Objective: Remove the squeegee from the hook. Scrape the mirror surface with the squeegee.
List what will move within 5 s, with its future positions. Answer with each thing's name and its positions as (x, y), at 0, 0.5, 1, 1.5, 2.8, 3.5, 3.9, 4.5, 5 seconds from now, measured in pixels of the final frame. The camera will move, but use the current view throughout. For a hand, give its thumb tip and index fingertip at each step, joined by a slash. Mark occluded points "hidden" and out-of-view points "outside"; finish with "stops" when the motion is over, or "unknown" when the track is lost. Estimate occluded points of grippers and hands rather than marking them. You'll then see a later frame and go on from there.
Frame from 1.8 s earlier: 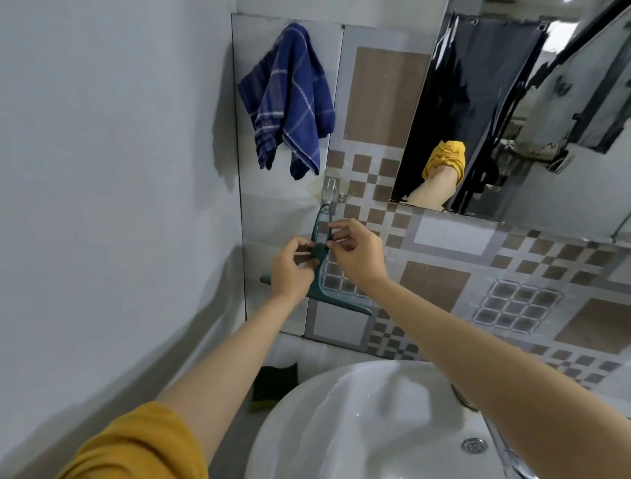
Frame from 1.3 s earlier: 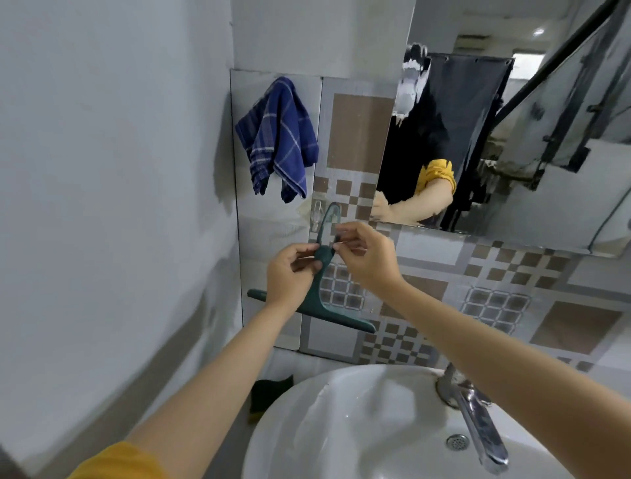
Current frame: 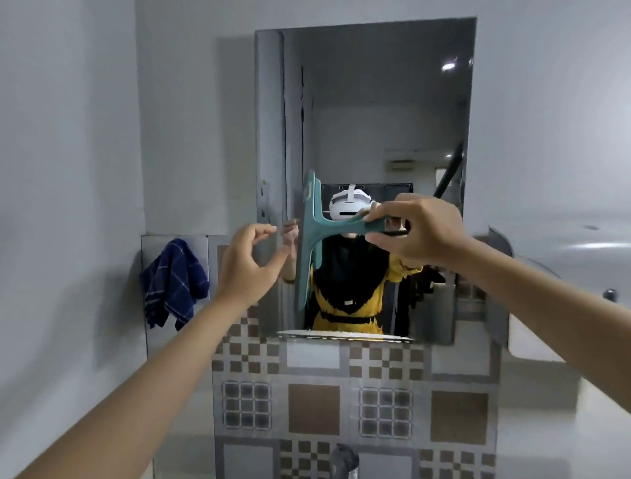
teal squeegee: (325, 227) (278, 80) (264, 72) (287, 71) (436, 71) (481, 77) (477, 84) (433, 113) (374, 133)
left hand: (289, 246)/(277, 229) (271, 225)/(254, 183) (263, 228)/(260, 191) (261, 229)/(259, 188) (266, 242)/(266, 203) (262, 244)/(265, 207) (265, 243)/(261, 210) (263, 245)/(265, 211) (263, 259)/(265, 214)
right hand: (366, 236)/(364, 220) (310, 84)/(313, 71) (295, 70)/(295, 60) (320, 70)/(319, 60) (477, 80)/(482, 72) (521, 87)/(527, 81) (495, 93)/(504, 96) (431, 131)/(437, 132) (371, 144)/(374, 150)

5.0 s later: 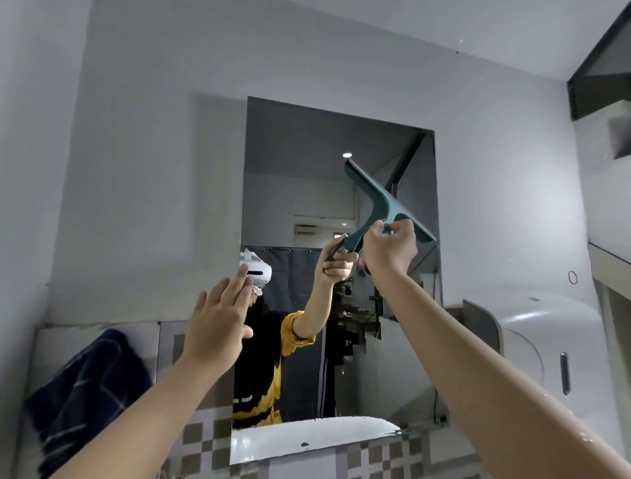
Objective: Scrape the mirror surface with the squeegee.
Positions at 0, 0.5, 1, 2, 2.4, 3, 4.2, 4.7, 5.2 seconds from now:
teal squeegee: (390, 212) (305, 209) (308, 221) (379, 235) (417, 250) (418, 271) (315, 281) (297, 287) (309, 285)
left hand: (239, 349)/(244, 290) (242, 344)/(244, 284) (227, 370)/(235, 302) (235, 347)/(241, 292) (236, 345)/(240, 292) (234, 384)/(239, 314) (231, 404)/(233, 331) (230, 401)/(234, 332) (233, 421)/(235, 350)
right hand: (379, 221)/(382, 227) (297, 227)/(298, 231) (310, 256)/(318, 248) (403, 263)/(402, 247) (439, 280)/(438, 265) (428, 301)/(431, 295) (297, 296)/(303, 303) (281, 317)/(290, 318) (315, 329)/(324, 314)

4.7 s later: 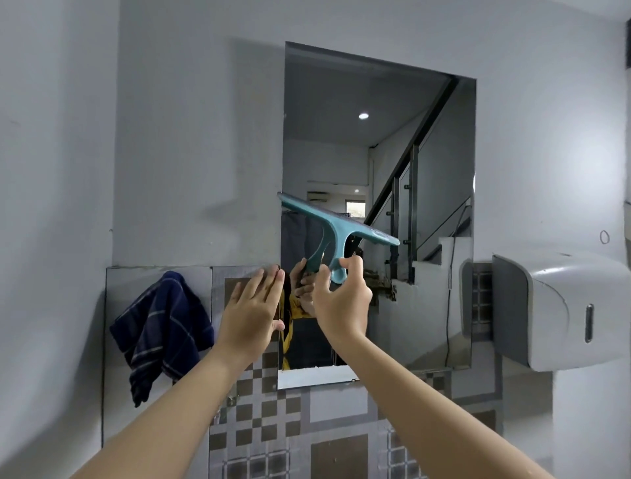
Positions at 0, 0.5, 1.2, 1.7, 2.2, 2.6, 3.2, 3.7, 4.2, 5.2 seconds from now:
teal squeegee: (341, 235) (350, 235) (387, 243) (419, 258) (461, 284) (461, 294) (443, 304) (387, 304) (354, 295) (348, 305)
left hand: (275, 338)/(277, 279) (279, 355)/(279, 294) (281, 350)/(279, 291) (280, 352)/(278, 292) (278, 353)/(279, 292) (278, 352)/(279, 292) (278, 354)/(278, 293) (282, 345)/(279, 289) (282, 383)/(277, 310) (280, 388)/(275, 328)
right hand: (326, 262)/(335, 263) (357, 275)/(364, 261) (412, 283)/(412, 265) (445, 296)/(444, 279) (484, 323)/(486, 307) (474, 334)/(479, 325) (440, 318)/(444, 322) (373, 315)/(378, 321) (336, 315)/(345, 319) (352, 353)/(360, 337)

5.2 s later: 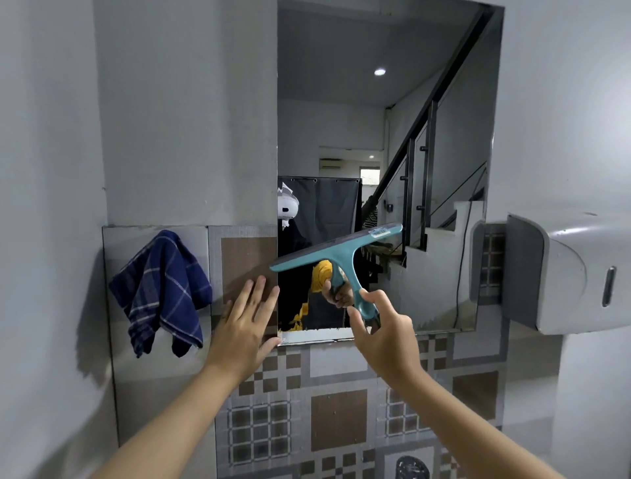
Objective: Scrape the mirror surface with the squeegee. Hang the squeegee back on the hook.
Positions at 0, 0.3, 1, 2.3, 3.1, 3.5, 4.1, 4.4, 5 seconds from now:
teal squeegee: (347, 265) (364, 270) (430, 292) (431, 336) (337, 342) (321, 361) (332, 387) (330, 391) (292, 433)
left hand: (280, 345)/(274, 288) (283, 346)/(274, 288) (282, 346)/(274, 289) (279, 346)/(274, 290) (270, 354)/(259, 286) (255, 358)/(251, 292) (258, 360)/(256, 295) (299, 370)/(301, 314) (308, 430)/(319, 413)
right hand: (349, 312)/(359, 297) (375, 316)/(381, 297) (447, 335)/(453, 317) (428, 355)/(430, 360) (322, 361)/(327, 367) (311, 395)/(317, 398) (324, 424)/(332, 423) (336, 434)/(344, 420) (346, 443)/(341, 407)

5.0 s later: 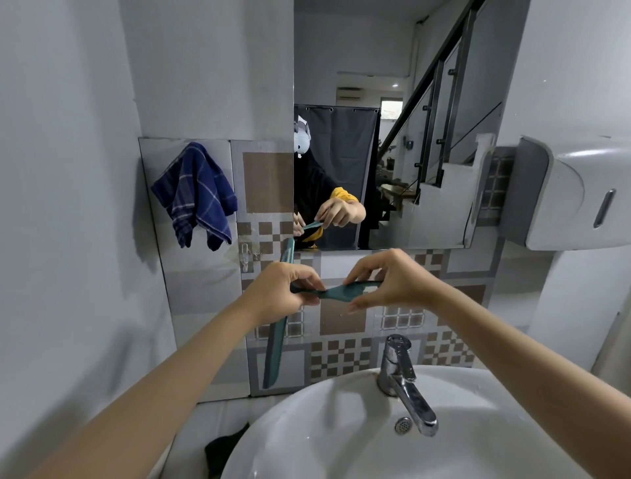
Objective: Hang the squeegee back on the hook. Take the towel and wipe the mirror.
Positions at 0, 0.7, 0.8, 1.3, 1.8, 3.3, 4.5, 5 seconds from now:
teal squeegee: (306, 291) (246, 324) (239, 327) (235, 342) (248, 330) stops
blue plaid towel: (195, 195) (195, 195) (195, 195) (195, 195) (195, 195) (212, 263) (303, 209) (408, 210)
left hand: (318, 301)/(327, 290) (247, 317)/(252, 301) (240, 322)/(244, 303) (231, 339)/(235, 317) (191, 236)/(191, 232) (185, 201)/(187, 178) (273, 162)/(274, 158) (374, 173)/(379, 160)
right hand: (347, 307)/(344, 285) (267, 267)/(273, 245) (257, 271)/(263, 247) (243, 292)/(248, 266) (244, 219)/(247, 213) (218, 238)/(221, 235) (298, 135)/(291, 133) (382, 132)/(387, 125)

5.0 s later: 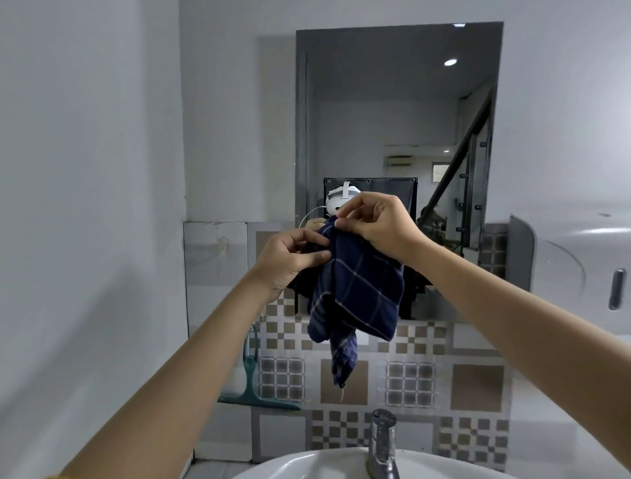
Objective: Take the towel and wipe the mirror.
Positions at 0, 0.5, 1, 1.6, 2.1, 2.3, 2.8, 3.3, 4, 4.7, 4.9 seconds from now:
blue plaid towel: (350, 288) (368, 290) (387, 291) (393, 301) (397, 294) (397, 279) (374, 176) (332, 78) (321, 79) (375, 67) (423, 61)
left hand: (328, 257)/(329, 247) (340, 257)/(348, 242) (372, 248)/(378, 230) (379, 256)/(385, 239) (377, 256)/(381, 229) (381, 246)/(386, 214) (356, 177)/(365, 140) (308, 194)/(289, 130) (308, 204)/(301, 147) (304, 210)/(302, 150) (303, 215)/(303, 152)
right hand: (335, 225)/(339, 220) (397, 249)/(397, 229) (406, 241)/(384, 242) (393, 272)/(392, 241) (402, 268)/(396, 236) (392, 261)/(392, 228) (377, 180)/(380, 148) (328, 61)/(339, 35) (318, 69)/(302, 42) (352, 52)/(364, 16) (404, 42)/(422, 7)

